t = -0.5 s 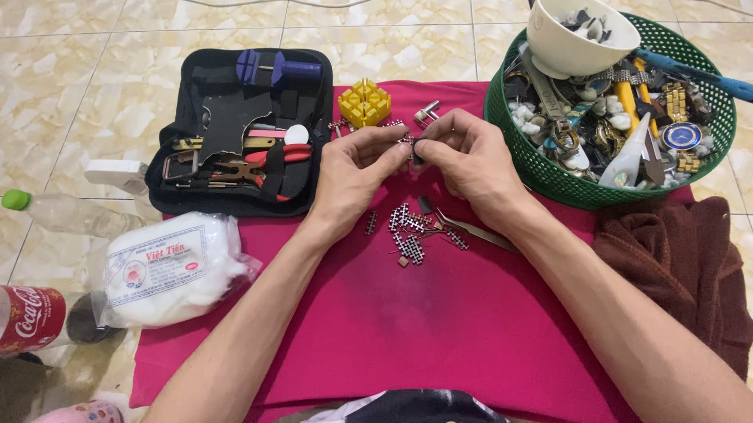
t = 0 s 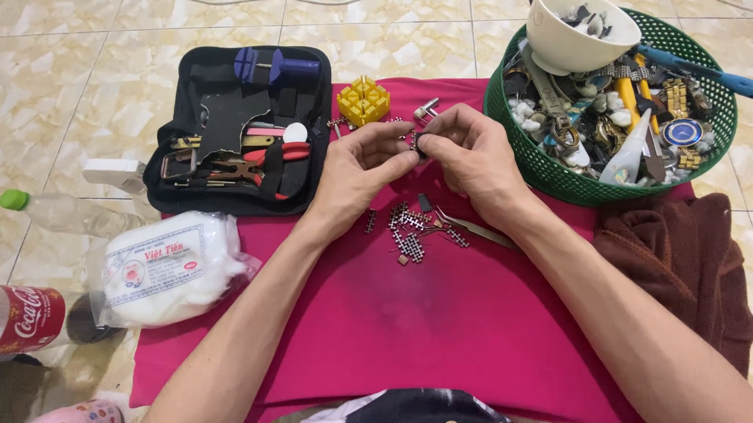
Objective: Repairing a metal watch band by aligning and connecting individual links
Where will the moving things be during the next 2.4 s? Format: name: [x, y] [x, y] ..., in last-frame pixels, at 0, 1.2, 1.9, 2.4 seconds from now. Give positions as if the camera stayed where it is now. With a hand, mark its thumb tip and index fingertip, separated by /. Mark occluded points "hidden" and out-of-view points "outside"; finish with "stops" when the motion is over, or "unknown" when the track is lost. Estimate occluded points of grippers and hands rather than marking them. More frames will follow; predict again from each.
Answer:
left hand: [418, 158]/[410, 126] [413, 161]/[411, 133] [410, 152]/[411, 132] [406, 143]/[405, 125]

